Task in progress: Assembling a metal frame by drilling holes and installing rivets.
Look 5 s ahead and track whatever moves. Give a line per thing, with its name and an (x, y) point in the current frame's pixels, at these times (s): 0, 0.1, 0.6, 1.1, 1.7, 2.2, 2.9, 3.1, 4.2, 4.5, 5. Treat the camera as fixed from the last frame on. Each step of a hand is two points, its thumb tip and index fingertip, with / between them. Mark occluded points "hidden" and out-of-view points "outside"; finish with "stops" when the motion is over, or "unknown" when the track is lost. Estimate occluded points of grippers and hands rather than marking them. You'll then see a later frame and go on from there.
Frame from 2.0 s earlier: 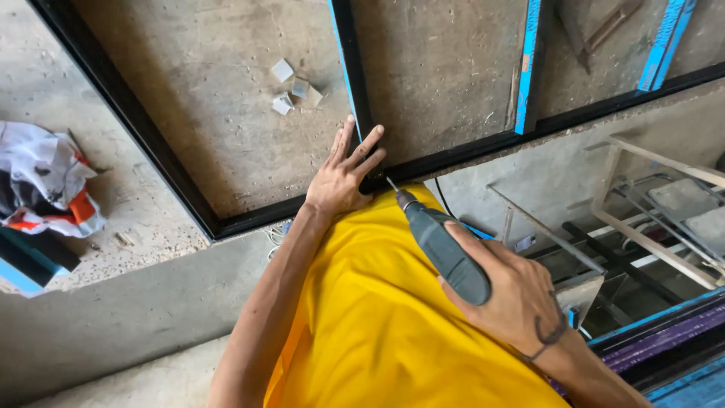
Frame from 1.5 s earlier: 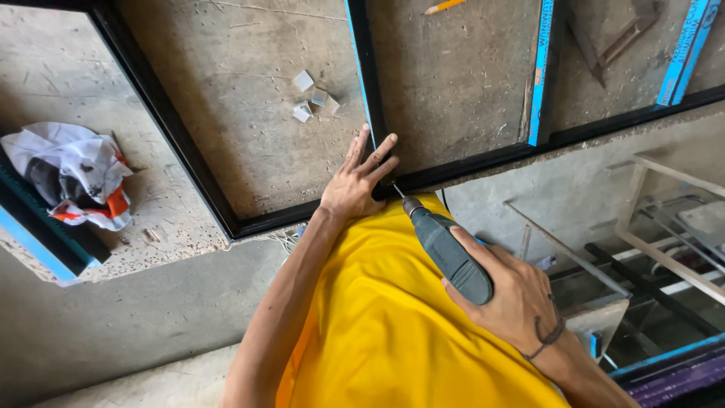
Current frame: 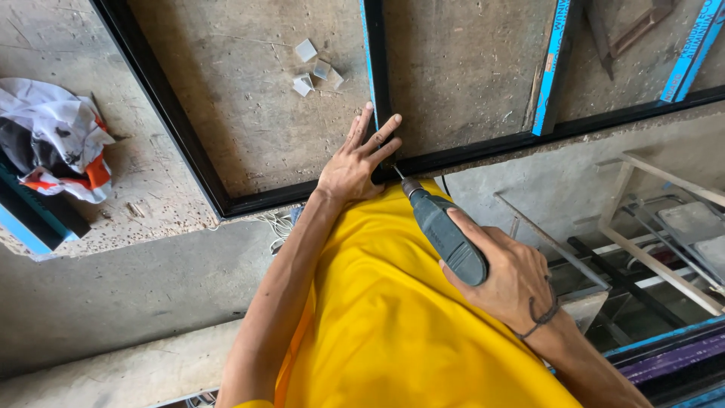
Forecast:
right hand: (447, 264)/(454, 208) (446, 265)/(453, 208) (443, 262)/(439, 200) (447, 266)/(432, 200) (453, 264)/(427, 201) (455, 269)/(427, 200) (459, 264)/(427, 203) (459, 261)/(426, 205) (460, 258)/(427, 205) (453, 258)/(425, 203) (462, 256)/(425, 209)

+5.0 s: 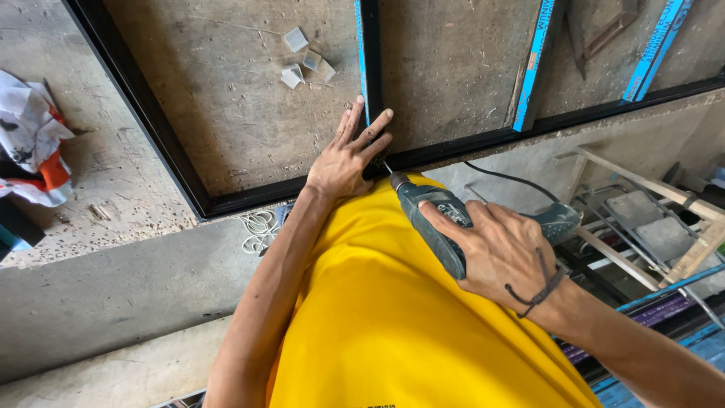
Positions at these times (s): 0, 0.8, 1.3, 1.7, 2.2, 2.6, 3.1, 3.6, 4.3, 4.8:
right hand: (457, 254)/(421, 209) (471, 268)/(421, 209) (468, 269)/(423, 206) (472, 277)/(423, 209) (472, 261)/(422, 209) (463, 256)/(420, 208) (466, 254)/(421, 207) (476, 261)/(422, 206) (476, 257)/(419, 207) (469, 255)/(420, 209)

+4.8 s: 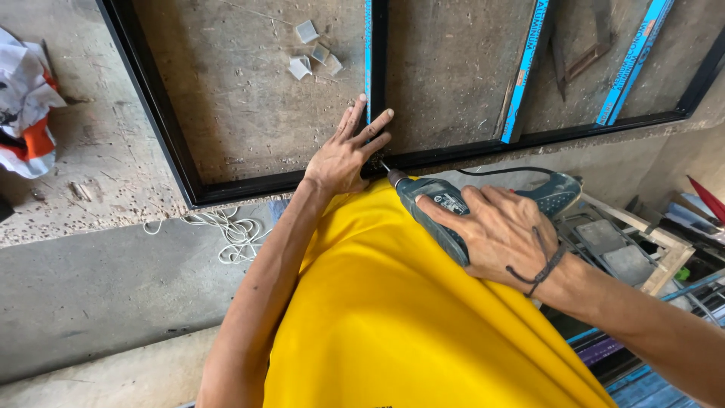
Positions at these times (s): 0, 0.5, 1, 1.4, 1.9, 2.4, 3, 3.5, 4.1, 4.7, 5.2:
teal electric drill: (441, 207) (443, 204) (443, 205) (445, 204) (446, 203) (446, 199) (532, 222) (609, 122) (599, 44) (593, 48) (593, 48)
hand rivet gun with green and black handles: hidden hidden hidden hidden hidden hidden hidden outside outside outside (542, 8)
left hand: (366, 180)/(390, 134) (365, 179)/(391, 133) (365, 180)/(391, 135) (364, 177)/(391, 134) (363, 177)/(389, 135) (366, 182)/(388, 137) (362, 182)/(388, 136) (370, 180)/(389, 134) outside outside outside
right hand: (464, 248)/(419, 200) (468, 249)/(417, 196) (469, 252)/(418, 197) (460, 246)/(418, 199) (464, 234)/(415, 200) (460, 242)/(413, 198) (530, 277)/(540, 207) (559, 153)/(623, 115) (572, 76)/(623, 18) outside (534, 19)/(522, 27)

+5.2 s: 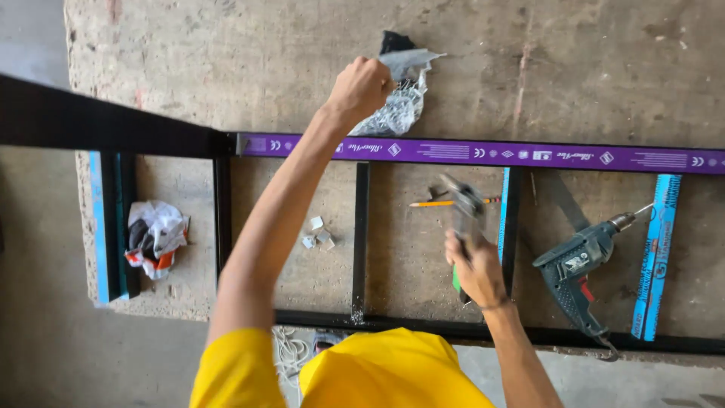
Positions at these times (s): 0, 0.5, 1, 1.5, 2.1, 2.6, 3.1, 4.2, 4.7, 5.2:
hand rivet gun with green and black handles: (468, 232) (480, 280) (477, 281) (465, 278) (402, 329) (390, 344) (405, 338) (402, 366) (398, 353) (405, 345)
small silver blind rivet: hidden hidden hidden (418, 212) (361, 303) (377, 261) (369, 280) hidden hidden hidden
left hand: (399, 79)/(375, 95) (364, 95)/(369, 87) (358, 91)/(361, 97) (418, 197)/(414, 183) (351, 301)/(344, 283) (374, 393)/(318, 303) (350, 375)/(329, 297) (357, 329)/(373, 299) stops
right hand: (444, 243)/(445, 245) (456, 278)/(465, 263) (464, 279)/(459, 278) (452, 284)/(431, 275) (397, 347)/(377, 348) (375, 347)/(375, 352) (380, 372)/(372, 355) (382, 375)/(404, 387) (386, 366)/(400, 370) (391, 360)/(404, 347)

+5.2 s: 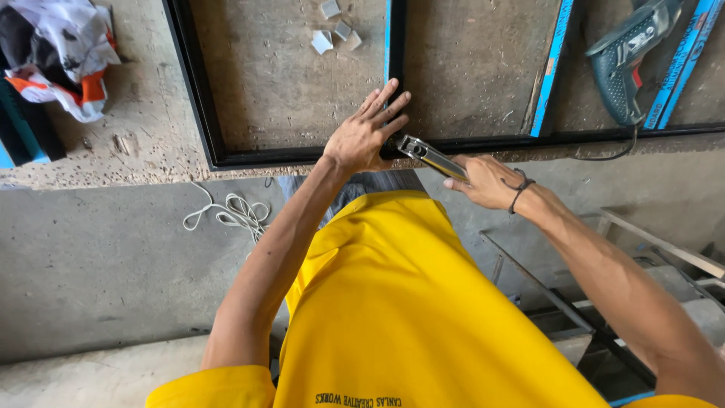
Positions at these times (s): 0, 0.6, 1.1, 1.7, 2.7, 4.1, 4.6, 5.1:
hand rivet gun with green and black handles: (446, 167) (442, 163) (450, 160) (441, 166) (439, 167) (509, 237) (538, 135) (453, 38)
left hand: (390, 160)/(410, 117) (397, 163)/(405, 118) (398, 165)/(408, 118) (395, 167)/(408, 121) (393, 164)/(409, 121) (415, 151)/(383, 124) (327, 148)/(323, 165) (416, 138)/(375, 128)
right hand: (442, 179)/(448, 167) (451, 173)/(456, 166) (487, 178)/(459, 161) (442, 178)/(458, 158) (440, 178)/(450, 164) (495, 248)/(511, 237) (536, 161)/(540, 170) (469, 65)/(477, 35)

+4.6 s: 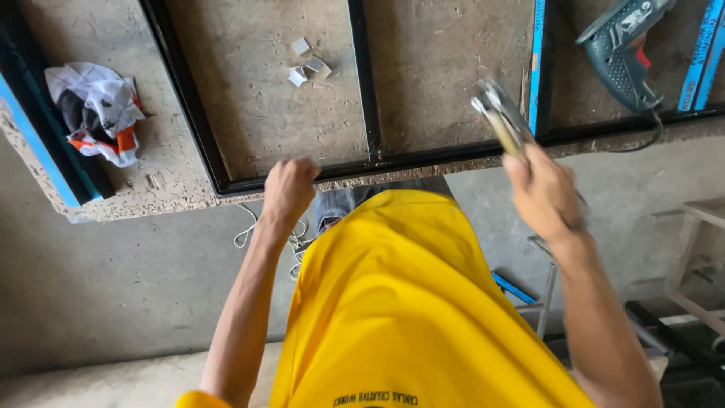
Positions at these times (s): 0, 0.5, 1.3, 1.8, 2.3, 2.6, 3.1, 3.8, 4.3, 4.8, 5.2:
teal electric drill: (623, 27) (623, 27) (641, 5) outside (585, 88) (546, 46) (508, 2) outside (502, 49) (484, 37) outside
hand rivet gun with green and black handles: (512, 136) (420, 52) stops
left hand: (311, 169)/(307, 185) (395, 151)/(356, 145) (380, 147)/(360, 127) outside outside outside outside outside unknown
right hand: (511, 162)/(520, 171) (439, 74)/(440, 45) (576, 53)/outside (677, 144)/(712, 123) (555, 153)/(635, 70) (524, 112)/(587, 21) (495, 68)/outside (481, 50)/outside (494, 108)/(529, 24) (481, 90)/(511, 21) (473, 41)/outside

